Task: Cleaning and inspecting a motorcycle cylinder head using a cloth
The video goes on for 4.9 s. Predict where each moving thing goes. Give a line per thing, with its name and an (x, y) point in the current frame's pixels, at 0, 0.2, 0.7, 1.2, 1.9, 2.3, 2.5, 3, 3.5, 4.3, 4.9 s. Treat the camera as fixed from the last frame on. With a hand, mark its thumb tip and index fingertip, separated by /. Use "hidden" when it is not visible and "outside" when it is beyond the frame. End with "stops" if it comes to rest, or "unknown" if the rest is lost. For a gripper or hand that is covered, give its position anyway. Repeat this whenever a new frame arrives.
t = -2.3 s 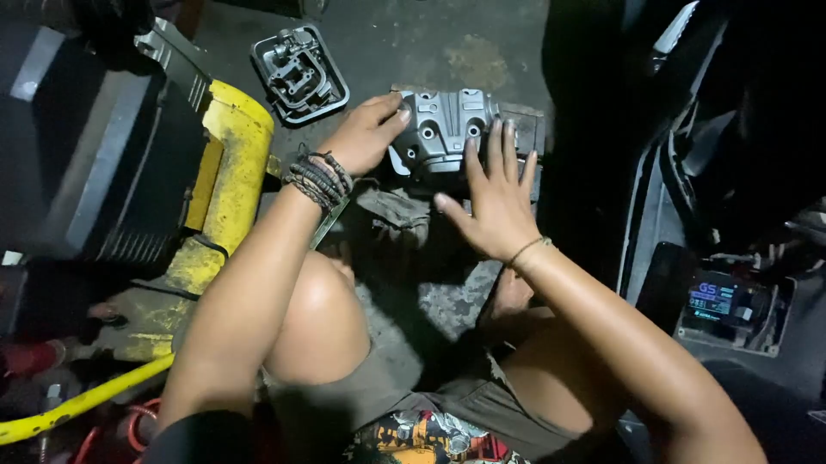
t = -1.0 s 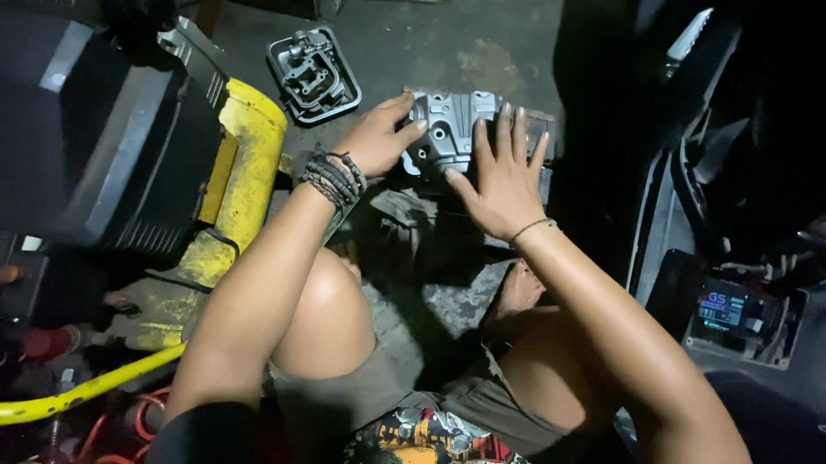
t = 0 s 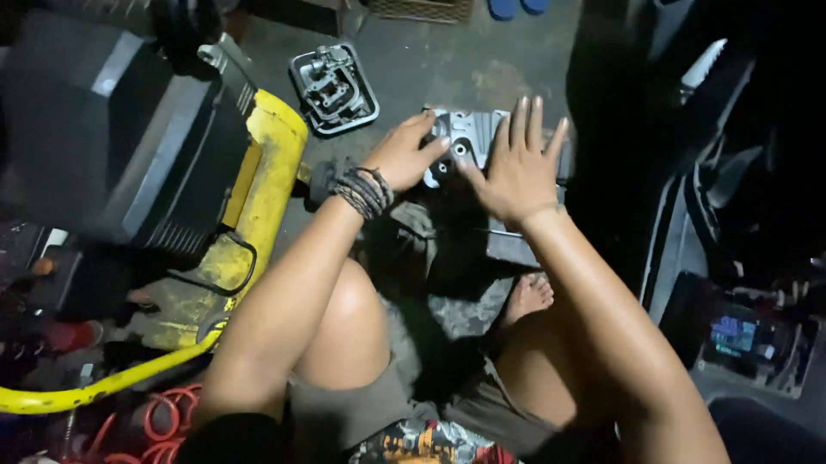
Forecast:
left hand: (450, 138)/(433, 115) (450, 134)/(438, 112) (429, 111)/(420, 105) (442, 119)/(432, 109) (443, 113)/(439, 110) (441, 116)/(436, 111) (443, 113)/(436, 111) (429, 90)/(438, 108) (444, 95)/(430, 103) (428, 106)/(437, 118) (430, 107)/(433, 119)
right hand: (461, 164)/(506, 120) (480, 143)/(514, 110) (499, 160)/(519, 120) (482, 155)/(513, 116) (482, 159)/(508, 123) (489, 166)/(516, 127) (478, 170)/(510, 131) (450, 166)/(489, 116) (429, 179)/(469, 122) (426, 158)/(461, 103) (449, 160)/(473, 116)

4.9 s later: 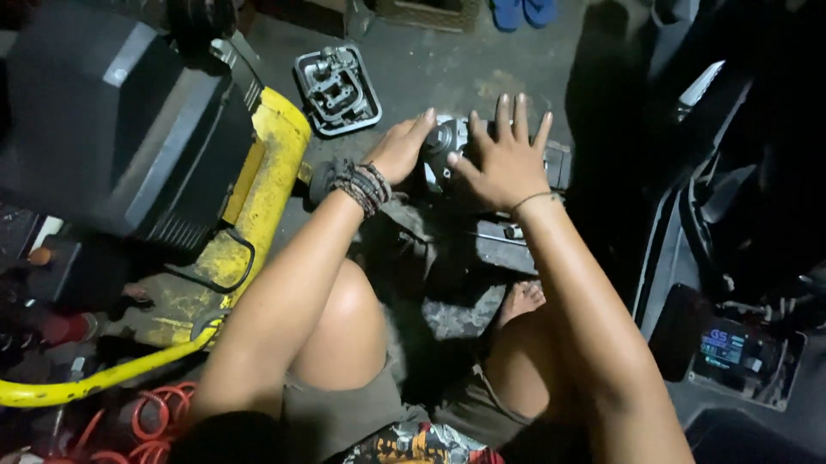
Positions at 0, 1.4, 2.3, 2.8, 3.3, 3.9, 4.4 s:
right hand: (450, 162)/(475, 120) (428, 180)/(458, 125) (468, 164)/(499, 115) (462, 197)/(500, 133) (462, 229)/(476, 163) (445, 220)/(461, 157) (472, 218)/(499, 167)

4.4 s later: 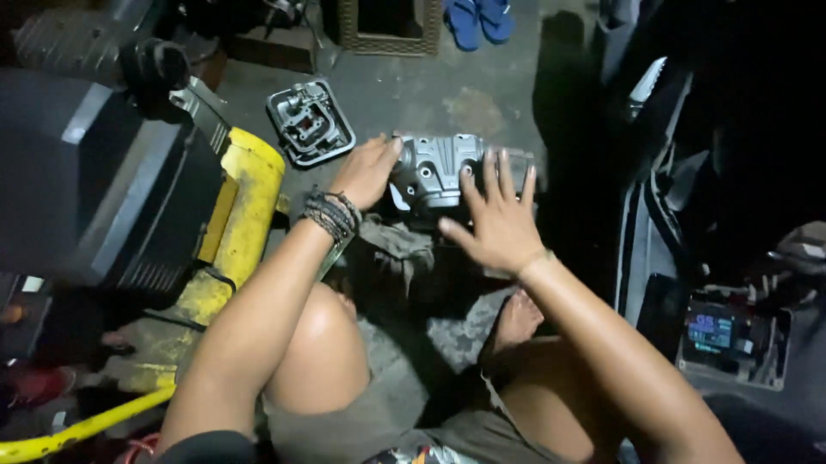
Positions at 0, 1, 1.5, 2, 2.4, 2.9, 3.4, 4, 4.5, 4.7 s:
right hand: (442, 227)/(464, 174) (446, 195)/(479, 150) (444, 165)/(475, 131) (425, 199)/(466, 142) (426, 198)/(464, 142) (422, 185)/(457, 133) (448, 184)/(475, 139) (455, 240)/(456, 178) (455, 236)/(441, 191) (468, 235)/(456, 189)

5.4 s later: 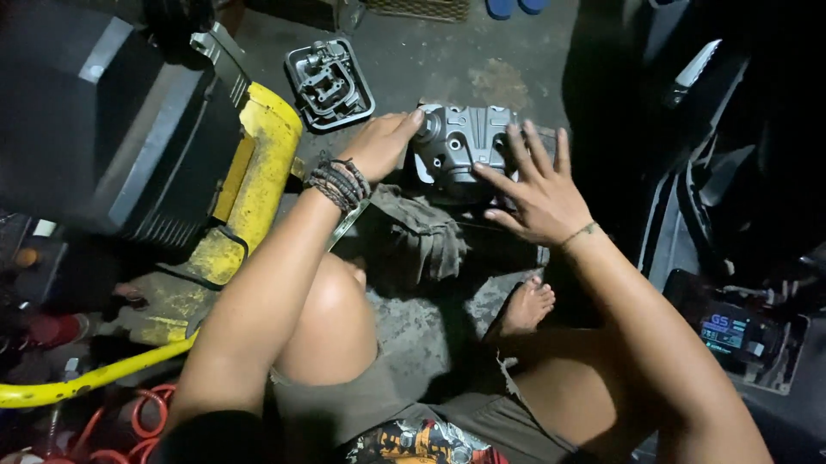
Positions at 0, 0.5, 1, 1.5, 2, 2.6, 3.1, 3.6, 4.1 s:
left hand: (423, 110)/(418, 123) (424, 106)/(419, 122) (421, 106)/(422, 115) (424, 95)/(423, 109) (425, 94)/(419, 119) (426, 97)/(420, 124) (425, 92)/(427, 114) (433, 103)/(431, 119) (432, 112)/(426, 123)
right hand: (486, 215)/(477, 168) (446, 214)/(435, 163) (482, 212)/(480, 157) (478, 199)/(496, 135) (464, 194)/(500, 143) (454, 185)/(492, 132) (442, 209)/(477, 149) (460, 197)/(483, 141) (458, 203)/(490, 140)

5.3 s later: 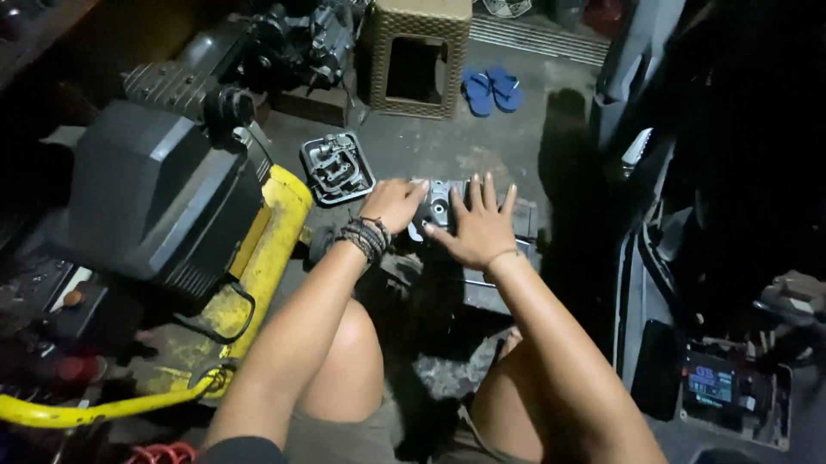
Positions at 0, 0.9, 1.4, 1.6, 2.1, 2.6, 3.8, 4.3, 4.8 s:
silver motorcycle cylinder head: (448, 210) (455, 212) (456, 210) (454, 212) (451, 205) (432, 210) (437, 188) (450, 195) (444, 197)
left hand: (428, 183)/(416, 202) (426, 189)/(411, 187) (429, 200)/(415, 192) (432, 206)/(415, 189) (424, 205)/(407, 188) (406, 206)/(396, 194) (386, 160)/(400, 154) (394, 164)/(407, 157) (395, 171)/(404, 152)
right hand: (429, 230)/(455, 193) (434, 235)/(463, 200) (429, 246)/(461, 205) (429, 247)/(462, 202) (438, 265)/(458, 204) (424, 235)/(445, 200) (399, 204)/(428, 166) (404, 217)/(435, 177) (442, 194)/(466, 169)

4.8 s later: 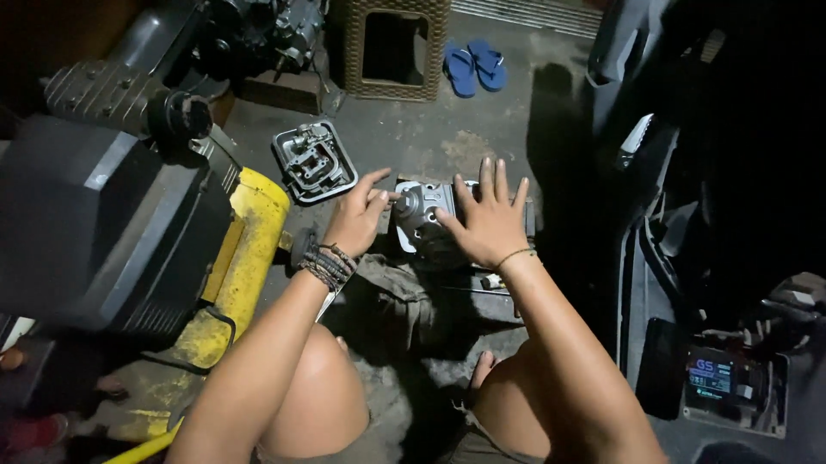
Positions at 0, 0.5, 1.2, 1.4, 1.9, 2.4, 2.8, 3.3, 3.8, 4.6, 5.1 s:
right hand: (436, 215)/(460, 180) (456, 228)/(480, 192) (436, 272)/(468, 214) (441, 281)/(467, 214) (427, 262)/(462, 203) (430, 285)/(450, 208) (411, 286)/(435, 211) (407, 277)/(419, 207) (450, 269)/(438, 221) (432, 275)/(418, 235) (443, 274)/(429, 233)

